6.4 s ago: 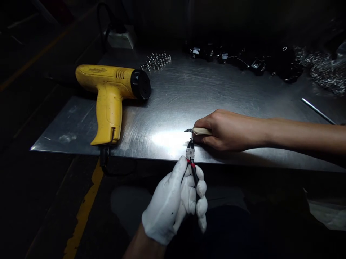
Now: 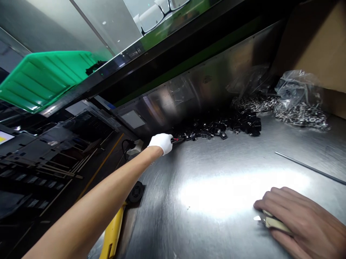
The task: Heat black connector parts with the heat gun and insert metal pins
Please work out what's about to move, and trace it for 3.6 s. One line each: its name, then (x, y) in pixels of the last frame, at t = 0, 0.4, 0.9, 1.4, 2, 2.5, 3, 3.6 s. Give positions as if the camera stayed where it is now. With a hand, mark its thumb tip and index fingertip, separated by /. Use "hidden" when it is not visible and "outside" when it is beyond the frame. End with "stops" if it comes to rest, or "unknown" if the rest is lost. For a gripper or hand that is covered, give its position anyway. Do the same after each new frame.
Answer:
red and black handled pliers: (176, 140) (171, 160) outside outside outside outside outside outside
cream handled cutters: (275, 224) (264, 193) (284, 199) (284, 199) (284, 199) (284, 199) hidden hidden
yellow heat gun: (117, 218) (117, 218) (117, 218) (117, 218) (117, 218) (117, 218) (140, 212) (186, 201)
black connector part: (184, 137) (182, 149) outside outside outside outside outside (85, 248)
left hand: (171, 144)/(172, 142) (169, 169)/(172, 167) outside outside outside outside unknown
right hand: (266, 220)/(255, 208) (260, 198)/(255, 181) outside outside outside outside unknown

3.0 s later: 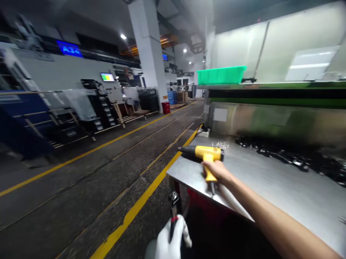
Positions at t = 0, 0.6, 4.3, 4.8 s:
red and black handled pliers: (211, 198) (211, 168) (218, 172) (218, 172)
yellow heat gun: (237, 159) (299, 170) hidden hidden
black connector part: (213, 182) (213, 156) (216, 160) (216, 160)

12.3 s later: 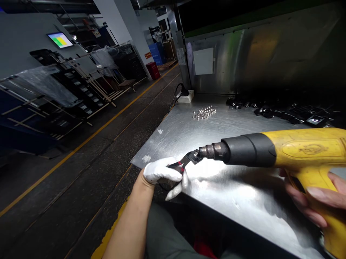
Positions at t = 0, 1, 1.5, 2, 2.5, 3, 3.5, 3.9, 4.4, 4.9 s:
red and black handled pliers: (181, 165) (160, 220) (156, 243) (223, 179) (235, 174) (234, 170) (233, 178) (229, 218) (231, 220) (239, 221)
yellow heat gun: (308, 158) (199, 136) (188, 134) (176, 131) stops
long metal hex key: hidden hidden outside outside outside (302, 178) (291, 185) (277, 211) stops
black connector part: (195, 156) (169, 196) (164, 210) (238, 163) (253, 165) (251, 161) (249, 171) (238, 201) (236, 201) (242, 200)
left hand: (181, 178)/(187, 189) (164, 233)/(168, 228) outside (233, 187)/(225, 187) (241, 181)/(233, 176) (242, 178)/(230, 181) (240, 189)/(226, 189) (234, 225)/(228, 232) (237, 228)/(234, 241) (246, 228)/outside
right hand: (309, 190)/(290, 180) (186, 148)/(187, 153) unknown

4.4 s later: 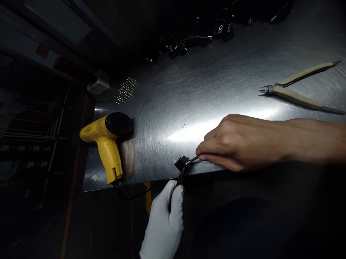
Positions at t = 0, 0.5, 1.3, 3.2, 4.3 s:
red and black handled pliers: (179, 183) (183, 180) (184, 180) (181, 176) hidden
long metal hex key: (195, 159) (195, 158) (196, 164) (192, 157) (185, 156)
left hand: (182, 187)/(187, 196) (185, 185)/(197, 203) (186, 184)/(199, 203) (185, 182)/(190, 199) unknown
right hand: (206, 158)/(209, 160) (223, 152)/(223, 162) (225, 160)/(222, 175) (202, 156)/(203, 154) (180, 139)/(191, 140)

